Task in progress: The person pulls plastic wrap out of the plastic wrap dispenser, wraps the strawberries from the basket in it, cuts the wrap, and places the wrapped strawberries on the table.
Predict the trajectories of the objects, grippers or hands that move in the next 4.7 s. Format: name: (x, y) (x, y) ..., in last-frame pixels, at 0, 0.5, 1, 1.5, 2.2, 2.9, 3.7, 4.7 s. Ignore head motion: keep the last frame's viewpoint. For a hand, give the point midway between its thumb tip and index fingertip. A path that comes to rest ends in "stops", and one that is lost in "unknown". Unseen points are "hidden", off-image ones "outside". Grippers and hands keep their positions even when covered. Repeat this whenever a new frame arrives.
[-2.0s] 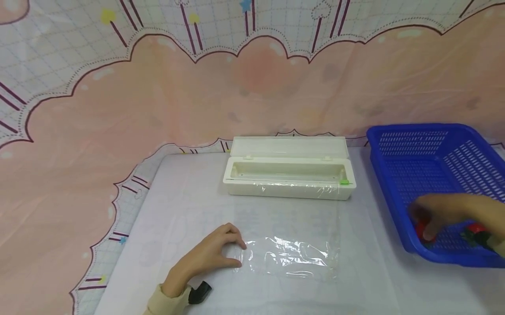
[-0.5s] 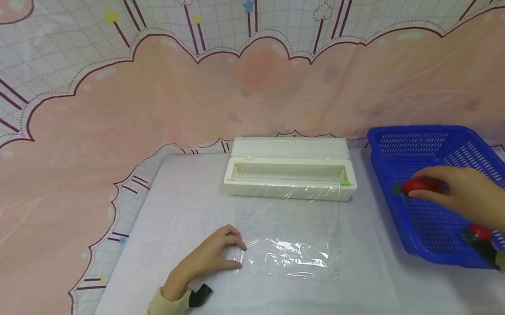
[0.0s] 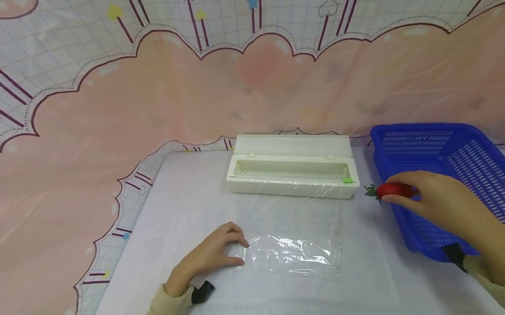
red strawberry with green leaves: (392, 191) (367, 198) (340, 212) (309, 230) (292, 241) (282, 249) (287, 247) (287, 248)
right hand: (378, 194) (355, 201) (328, 215) (301, 233) (285, 243) (277, 250) (286, 243) (317, 271)

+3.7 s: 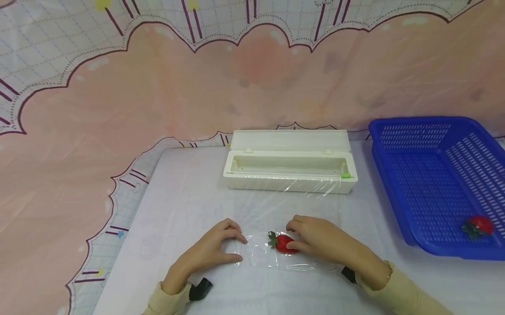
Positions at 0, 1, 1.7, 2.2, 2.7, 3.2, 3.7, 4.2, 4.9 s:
red strawberry with green leaves: (284, 243) (285, 244) (285, 244) (285, 244) (287, 241) (288, 235) (294, 225) stops
clear plastic wrap sheet: (287, 242) (285, 243) (283, 243) (282, 241) (283, 238) (282, 231) (283, 229) (283, 224) (283, 220)
left hand: (239, 251) (240, 262) (236, 265) (233, 262) (234, 247) (233, 237) (233, 224) (235, 213) (240, 204)
right hand: (283, 240) (315, 267) (319, 266) (319, 262) (322, 260) (319, 249) (321, 239) (319, 223) (316, 217)

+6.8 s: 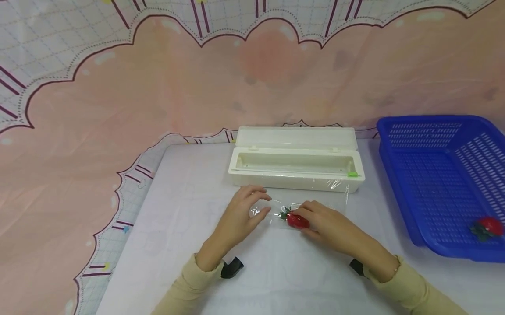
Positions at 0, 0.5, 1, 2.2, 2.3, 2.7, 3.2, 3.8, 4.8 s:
red strawberry with green leaves: (296, 220) (297, 220) (296, 216) (295, 206) (295, 206) (296, 205) (299, 203) stops
clear plastic wrap sheet: (284, 213) (291, 212) (291, 210) (291, 204) (292, 204) (293, 202) stops
left hand: (264, 204) (285, 220) (286, 218) (287, 206) (287, 204) (293, 206) (293, 204) (294, 203) (296, 199)
right hand: (291, 223) (293, 223) (294, 219) (294, 209) (295, 207) (294, 204) (296, 204) (298, 203) (306, 198)

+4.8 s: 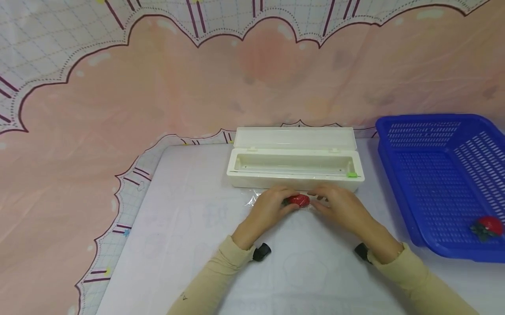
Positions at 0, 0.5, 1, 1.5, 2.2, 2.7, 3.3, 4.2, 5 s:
clear plastic wrap sheet: (295, 200) (306, 202) (306, 202) (309, 201) (313, 202) (313, 201) (305, 200) (290, 199) (290, 199)
left hand: (295, 200) (297, 199) (295, 197) (299, 200) (300, 198) (299, 200) (289, 195) (267, 185) (237, 173)
right hand: (305, 199) (325, 189) (335, 186) (343, 173) stops

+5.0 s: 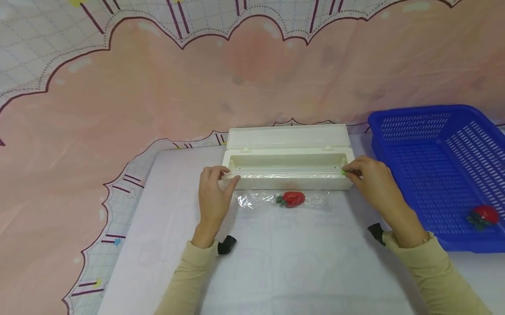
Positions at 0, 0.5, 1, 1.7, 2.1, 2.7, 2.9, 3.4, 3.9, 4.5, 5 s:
clear plastic wrap sheet: (284, 199) (284, 199) (284, 199) (284, 199) (284, 199) (284, 199) (284, 199) (284, 199) (284, 199) (284, 199) (263, 199)
green slide cutter: (344, 172) (344, 173) (344, 173) (331, 172) (326, 171) (326, 172) (326, 172) (321, 172) (309, 173) stops
left hand: (230, 175) (231, 171) (228, 174) (230, 175) (230, 177) (228, 179) (228, 176) (232, 175) (232, 176) (251, 181) (300, 200)
right hand: (340, 172) (340, 172) (340, 172) (326, 173) (323, 174) (322, 173) (321, 173) (316, 172) (305, 172) stops

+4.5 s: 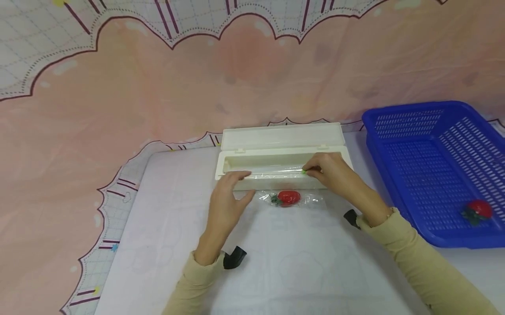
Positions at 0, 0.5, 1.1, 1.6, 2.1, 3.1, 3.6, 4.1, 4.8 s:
clear plastic wrap sheet: (280, 199) (259, 200) (261, 205) (262, 206) (261, 207) (260, 209) stops
green slide cutter: (305, 172) (305, 171) (305, 172) (301, 172) (284, 173) (251, 174) (244, 173) (239, 173) (224, 173)
left hand: (246, 182) (296, 200) (303, 208) (305, 212) (306, 212) (304, 217) stops

